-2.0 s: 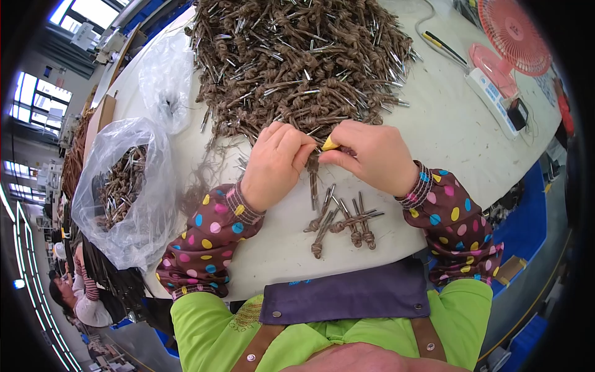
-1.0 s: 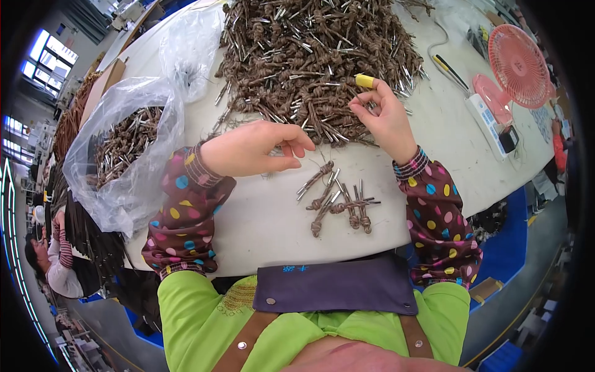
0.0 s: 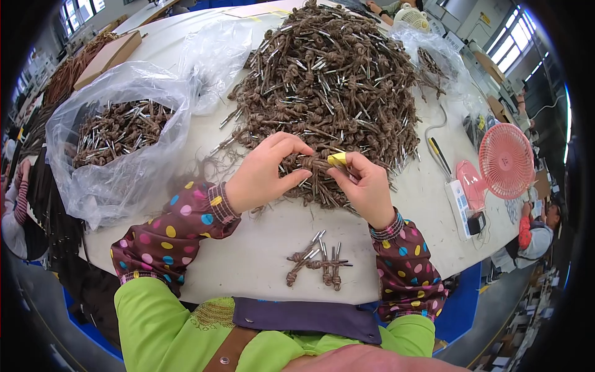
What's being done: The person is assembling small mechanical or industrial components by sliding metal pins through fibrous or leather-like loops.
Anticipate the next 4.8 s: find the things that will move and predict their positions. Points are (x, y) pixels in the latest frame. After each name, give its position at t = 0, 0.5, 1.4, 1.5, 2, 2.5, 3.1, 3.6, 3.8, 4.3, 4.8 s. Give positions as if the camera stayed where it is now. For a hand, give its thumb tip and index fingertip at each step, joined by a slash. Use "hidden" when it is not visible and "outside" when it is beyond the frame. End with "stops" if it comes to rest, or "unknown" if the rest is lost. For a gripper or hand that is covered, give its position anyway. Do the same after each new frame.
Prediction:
brown knotted cord with metal tips: (318, 165) (317, 175) (314, 184) (314, 182) (311, 192) (318, 181) (323, 181) (322, 186) (328, 184) (323, 191) (322, 189)
small thread snips: (350, 171) (342, 183) (341, 192) (334, 195) (332, 201) (351, 182) (343, 186) (337, 191) (347, 185) (344, 191) (341, 183)
left hand: (303, 171)/(308, 150) (301, 176)/(311, 166) (310, 184)/(314, 187) (309, 184)/(311, 184) (307, 194)/(309, 193) (312, 196)/(321, 169) (312, 207)/(313, 147) (312, 208)/(332, 166) (312, 198)/(314, 144) (308, 199)/(314, 190) (305, 194)/(307, 190)
right hand: (332, 172)/(334, 161) (327, 186)/(330, 175) (332, 194)/(347, 173) (325, 200)/(337, 188) (319, 205)/(331, 201) (334, 184)/(338, 178) (327, 185)/(338, 164) (317, 190)/(329, 165) (328, 184)/(337, 162) (327, 190)/(334, 164) (324, 185)/(330, 161)

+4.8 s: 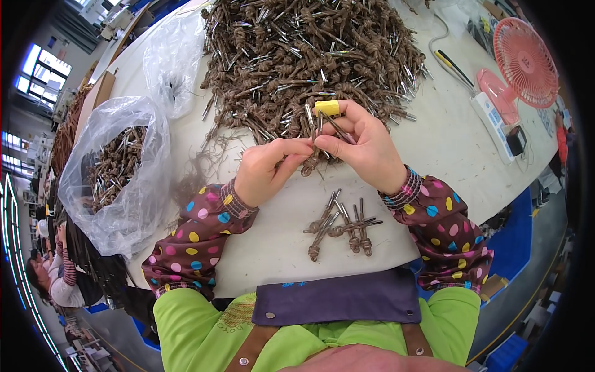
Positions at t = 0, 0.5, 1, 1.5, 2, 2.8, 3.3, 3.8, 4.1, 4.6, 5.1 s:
brown knotted cord with metal tips: (313, 146) (299, 136) (301, 140) (304, 149) (330, 230) stops
brown knotted cord with metal tips: hidden hidden hidden hidden hidden (309, 114) (321, 126) (327, 108) (322, 119) (312, 126) (316, 140)
small thread snips: (338, 130) (350, 123) (332, 149) (347, 127) (347, 182) (349, 112) (352, 135) (371, 114) (359, 120) (350, 131) (339, 136)
left hand: (303, 155)/(304, 150) (296, 145)/(300, 140) (299, 150)/(301, 146) (302, 156)/(306, 152) (268, 174)/(256, 160) (282, 121)/(289, 94) (295, 123)/(312, 138) (276, 124)/(274, 106) (297, 127)/(296, 103) (286, 119)/(288, 114) (296, 132)/(295, 128)
right hand: (318, 140)/(318, 110) (327, 131)/(335, 111) (319, 156)/(332, 146) (324, 147)/(332, 131) (334, 191)/(336, 177) (327, 120)/(324, 97) (335, 132)/(336, 113) (347, 113)/(349, 98) (335, 124)/(337, 108) (331, 131)/(323, 120) (328, 140)/(344, 122)

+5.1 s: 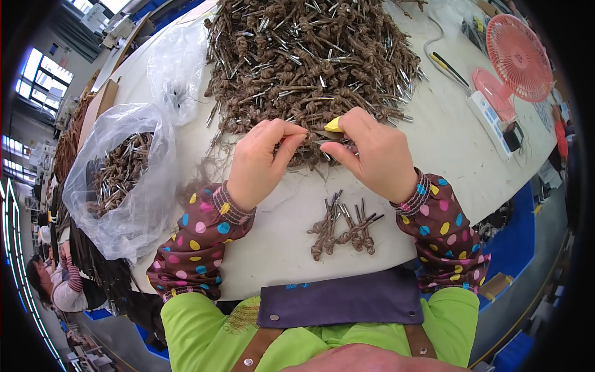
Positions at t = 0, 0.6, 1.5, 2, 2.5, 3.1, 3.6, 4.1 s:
brown knotted cord with metal tips: (317, 144) (315, 151) (315, 132) (313, 146) (315, 166) (315, 169) (316, 165) (314, 155)
small thread snips: (338, 139) (329, 141) (346, 137) (338, 145) (335, 148) (336, 152) (336, 150) (346, 138)
left hand: (297, 137)/(297, 133) (305, 140)/(302, 139) (297, 132)/(293, 127) (299, 140)/(297, 137) (302, 141)/(301, 141) (306, 149)/(305, 147) (306, 147)/(304, 144) (299, 138)/(296, 135)
right hand: (328, 144)/(343, 126) (332, 149)/(342, 137) (324, 144)/(325, 128) (320, 149)/(317, 147) (320, 153)/(337, 144) (321, 158)/(337, 151) (321, 157)/(334, 149) (324, 148)/(330, 139)

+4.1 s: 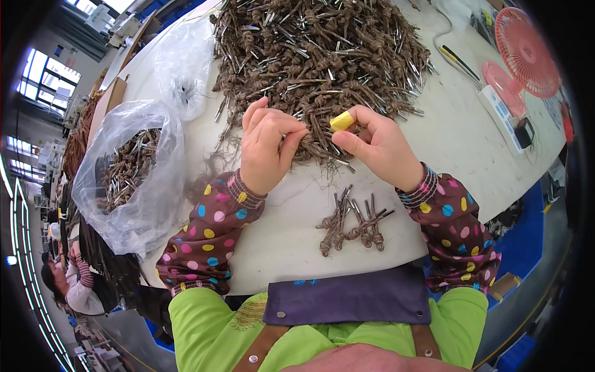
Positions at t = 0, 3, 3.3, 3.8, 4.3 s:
small thread snips: (353, 131) (351, 136) (345, 142) (341, 153) (353, 136)
left hand: (305, 132)/(302, 130) (313, 143)/(317, 150) (307, 135)/(309, 139) (317, 148)/(313, 147) (315, 143)/(321, 129)
right hand: (331, 142)/(337, 133) (330, 145)/(338, 109) (332, 153)/(348, 135) (326, 160)/(342, 151) (331, 140)/(342, 136)

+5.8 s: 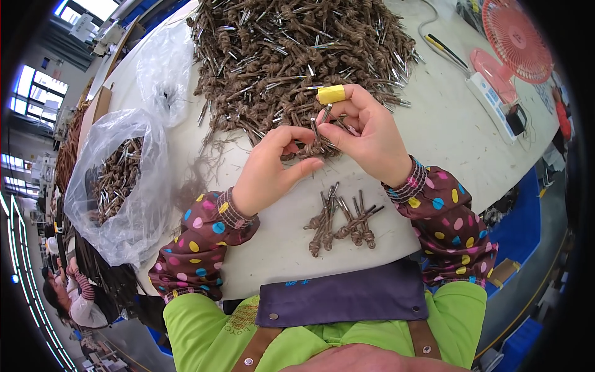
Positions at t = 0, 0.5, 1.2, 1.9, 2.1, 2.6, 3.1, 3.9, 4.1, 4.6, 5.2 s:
brown knotted cord with metal tips: (318, 138) (317, 142) (324, 134) (320, 143) (327, 137) (319, 148) (313, 157) (299, 145) (300, 146) (299, 149) (358, 212)
small thread snips: (345, 126) (333, 142) (347, 123) (344, 122) (344, 112) (337, 134) (337, 138) (330, 142) (330, 144) (356, 121) (374, 183)
left hand: (312, 159)/(303, 133) (316, 159)/(318, 144) (303, 145)/(308, 140) (297, 136)/(302, 138) (260, 114)/(274, 118) (311, 156)/(316, 158) (307, 154)/(312, 151) (293, 146)/(295, 142) (295, 148)/(296, 144) (297, 149)/(299, 146) (322, 184)/(336, 158)
right hand: (320, 128)/(322, 97) (312, 143)/(316, 104) (322, 125)/(327, 99) (317, 129)/(321, 102) (323, 122)/(326, 96) (315, 141)/(318, 109) (312, 138)/(309, 107) (316, 149)/(332, 145) (316, 154)/(331, 145) (327, 134)/(335, 111) (357, 187)/(353, 165)

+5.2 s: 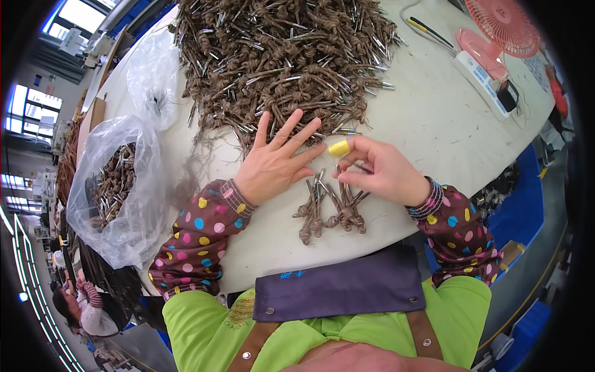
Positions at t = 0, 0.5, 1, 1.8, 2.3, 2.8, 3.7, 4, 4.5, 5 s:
brown knotted cord with metal tips: (347, 198) (358, 193) stops
brown knotted cord with metal tips: hidden (337, 134) (301, 108) (308, 113) (300, 115) (308, 108) (301, 118) (298, 130) (301, 124) (310, 133)
small thread snips: (361, 167) (354, 134) (344, 102) (341, 116) (325, 118) (335, 114) (326, 117) (303, 121) (329, 111) (329, 116)
left hand: (312, 173)/(323, 147) (233, 181)/(241, 165) (285, 127)/(285, 102) (279, 124)/(275, 110) (271, 118)/(271, 111) (255, 105)/(255, 91) (277, 120)/(274, 117) (283, 125)/(278, 120) (276, 117)/(278, 118) (287, 129)/(293, 109)
right hand: (343, 173)/(338, 151) (357, 136)/(349, 118) (327, 108)/(325, 73) (321, 127)/(316, 103) (308, 131)/(302, 106) (315, 121)/(312, 94) (312, 130)/(323, 103) (309, 129)/(325, 124) (315, 120)/(320, 93) (310, 128)/(309, 122)

